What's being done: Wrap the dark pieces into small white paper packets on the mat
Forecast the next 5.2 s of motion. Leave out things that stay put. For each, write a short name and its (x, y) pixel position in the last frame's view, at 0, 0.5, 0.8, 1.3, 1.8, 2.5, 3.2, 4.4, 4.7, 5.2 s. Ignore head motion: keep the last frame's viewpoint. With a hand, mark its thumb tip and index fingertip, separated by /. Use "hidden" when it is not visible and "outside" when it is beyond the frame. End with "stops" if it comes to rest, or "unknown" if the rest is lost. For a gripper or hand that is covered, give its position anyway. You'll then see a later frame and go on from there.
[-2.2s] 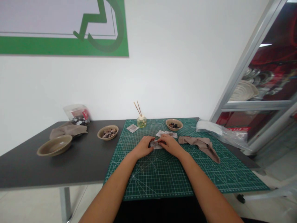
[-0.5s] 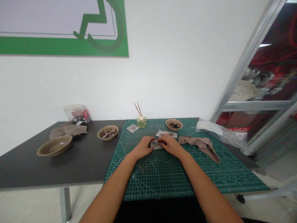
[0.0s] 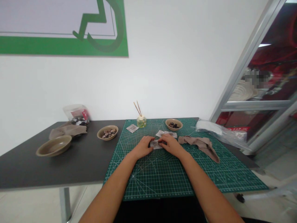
left hand: (151, 148)/(156, 140) (151, 148)/(156, 140) (151, 148)/(156, 140) (152, 148)/(156, 140) (151, 148)/(156, 140) (146, 144)/(151, 132) (145, 146)/(153, 134) (152, 146)/(157, 140) (152, 146)/(155, 143) (153, 146)/(155, 145)

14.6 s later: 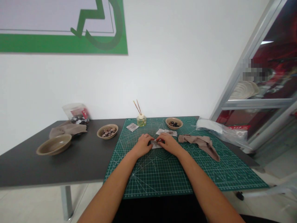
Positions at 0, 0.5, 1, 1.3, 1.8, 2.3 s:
small white paper packet: (156, 144) (157, 144) (155, 141) (163, 133) (165, 131) (165, 131)
small white paper packet: (132, 127) (132, 127) (133, 127) (134, 129) (154, 143) (155, 143)
left hand: (151, 145)/(155, 141) (155, 147)/(155, 141) (141, 134)/(138, 128) (141, 137)/(140, 134) (152, 142)/(153, 140) (154, 147)/(155, 136)
right hand: (160, 143)/(157, 142) (161, 142)/(158, 142) (157, 146)/(154, 144) (163, 139)/(162, 138) (161, 140)/(158, 139) (159, 144)/(156, 144)

